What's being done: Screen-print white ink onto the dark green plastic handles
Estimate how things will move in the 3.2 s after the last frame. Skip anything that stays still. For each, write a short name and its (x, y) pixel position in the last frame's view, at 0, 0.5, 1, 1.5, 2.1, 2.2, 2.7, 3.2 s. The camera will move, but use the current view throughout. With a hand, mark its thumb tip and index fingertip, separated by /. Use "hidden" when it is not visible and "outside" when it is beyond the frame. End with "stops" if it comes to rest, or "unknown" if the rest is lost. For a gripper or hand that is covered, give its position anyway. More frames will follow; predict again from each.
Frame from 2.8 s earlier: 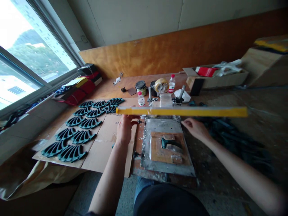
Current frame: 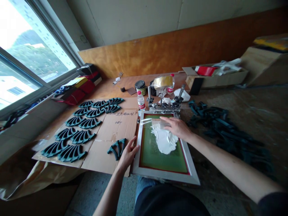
hinged screen printing frame: (164, 146) (172, 97) (169, 98) (169, 98) (166, 140) (164, 146) stops
small ink squeegee: (165, 123) hidden hidden hidden (167, 118) (167, 118) (169, 150) (166, 129)
dark green plastic handle: (113, 151) (169, 141) (115, 150) stops
dark green plastic handle: hidden hidden (135, 149) (112, 153) (109, 155) stops
left hand: (140, 145)/(137, 138) (125, 104)/(134, 104) (133, 147)/(137, 150) (116, 146)/(115, 155) (129, 132)/(136, 133) (137, 144)/(136, 139) (140, 147)/(138, 141) (139, 146)/(137, 139)
right hand: (165, 127)/(161, 119) (174, 138)/(178, 138) (191, 145)/(185, 141) (210, 140)/(206, 136) (184, 134)/(179, 134) (183, 125)/(180, 122) (175, 148)/(172, 152) (166, 133)/(160, 126)

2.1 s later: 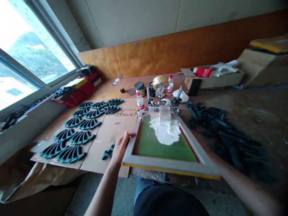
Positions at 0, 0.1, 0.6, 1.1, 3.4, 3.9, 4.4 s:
hinged screen printing frame: (164, 140) (162, 146) (161, 145) (162, 145) (165, 108) stops
small ink squeegee: (165, 114) (165, 114) (166, 150) (164, 129) hidden hidden (174, 100)
bunch of dark green handles: hidden hidden hidden hidden (113, 148) (109, 118) (106, 117)
left hand: (128, 132)/(135, 133) (136, 144)/(135, 139) (139, 148)/(137, 142) (138, 146)/(136, 140) (123, 150)/(117, 148) (114, 124)/(112, 120) (114, 118)/(111, 115)
right hand: (182, 134)/(177, 134) (182, 125)/(178, 122) (174, 148)/(170, 152) (164, 134)/(159, 127) (171, 146)/(166, 143) unknown

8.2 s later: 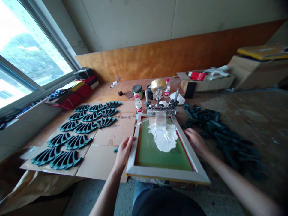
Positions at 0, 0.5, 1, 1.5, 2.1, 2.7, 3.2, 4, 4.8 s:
hinged screen printing frame: (162, 145) (160, 146) (160, 147) (167, 106) (166, 100) (166, 100) (162, 145) (160, 146) (169, 117)
small ink squeegee: (161, 119) (164, 145) (164, 142) hidden hidden hidden (162, 119) (164, 144) (162, 104)
dark green plastic handle: hidden hidden hidden (167, 144) (120, 151) (117, 154) (116, 157) stops
left hand: (132, 137)/(136, 137) (138, 147)/(137, 141) (139, 146)/(136, 141) (124, 108)/(133, 111) (123, 149)/(127, 156) (123, 112)/(130, 114) (131, 140)/(135, 138) (138, 149)/(137, 145) (123, 113)/(132, 114)
right hand: (180, 133)/(177, 132) (169, 143)/(166, 147) (166, 145)/(162, 142) (175, 130)/(178, 131) (202, 145)/(204, 147) (171, 143)/(165, 141) (179, 131)/(178, 131) (169, 144)/(164, 146) unknown

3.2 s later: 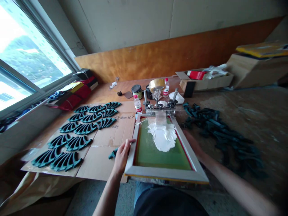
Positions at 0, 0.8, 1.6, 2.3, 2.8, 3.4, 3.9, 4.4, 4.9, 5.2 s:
hinged screen printing frame: (161, 145) (159, 146) (166, 117) (161, 100) (161, 100) (160, 147) (159, 146) (160, 147) (164, 104) (164, 101)
small ink squeegee: (161, 119) (163, 144) (160, 104) (160, 104) (160, 104) (160, 104) (166, 145) (161, 130) hidden hidden
dark green plastic handle: hidden hidden (165, 144) (109, 157) (110, 162) stops
dark green plastic handle: hidden hidden hidden hidden (174, 142) hidden hidden hidden (166, 144) (153, 150)
left hand: (130, 140)/(134, 139) (137, 149)/(136, 145) (121, 114)/(130, 115) (116, 153)/(119, 157) unknown
right hand: (178, 131)/(177, 130) (168, 144)/(163, 146) unknown

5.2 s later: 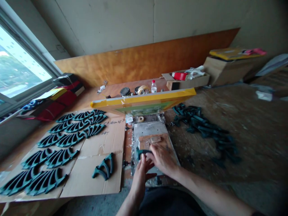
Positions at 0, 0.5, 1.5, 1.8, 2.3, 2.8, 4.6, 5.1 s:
hinged screen printing frame: (144, 104) (144, 104) (150, 147) (149, 149) (150, 149) (150, 144) (148, 106) (148, 106)
small ink squeegee: hidden hidden (148, 120) (149, 129) (153, 149) (149, 118) stops
dark green plastic handle: (144, 153) (93, 185) (89, 182) (89, 182) (89, 182) (89, 182) hidden hidden
bunch of dark green handles: hidden hidden hidden hidden hidden hidden (101, 172) (102, 155)
left hand: (143, 154)/(150, 156) (96, 177)/(102, 182) (116, 146)/(122, 145) (129, 157)/(125, 149) (128, 157)/(126, 150) (114, 140)/(122, 141) (115, 170)/(105, 169) (110, 163)/(106, 155)
right hand: (148, 152)/(150, 151) (191, 128)/(189, 127) unknown

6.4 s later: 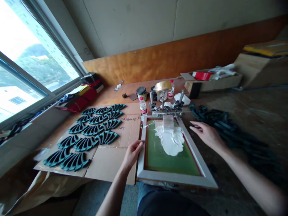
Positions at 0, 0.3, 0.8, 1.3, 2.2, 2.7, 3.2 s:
hinged screen printing frame: (170, 148) (167, 149) (167, 149) (171, 145) (173, 101) (173, 101) (171, 146)
small ink squeegee: (168, 123) (168, 129) (171, 148) (168, 120) stops
left hand: (142, 143)/(144, 141) (146, 149)/(143, 142) (146, 149)/(143, 143) (141, 136)/(143, 135) unknown
right hand: (191, 127)/(189, 122) (169, 132)/(167, 129) (178, 150)/(173, 152) (178, 115)/(177, 108) (212, 135)/(209, 133) (185, 140)/(182, 137) (189, 133)/(185, 131)

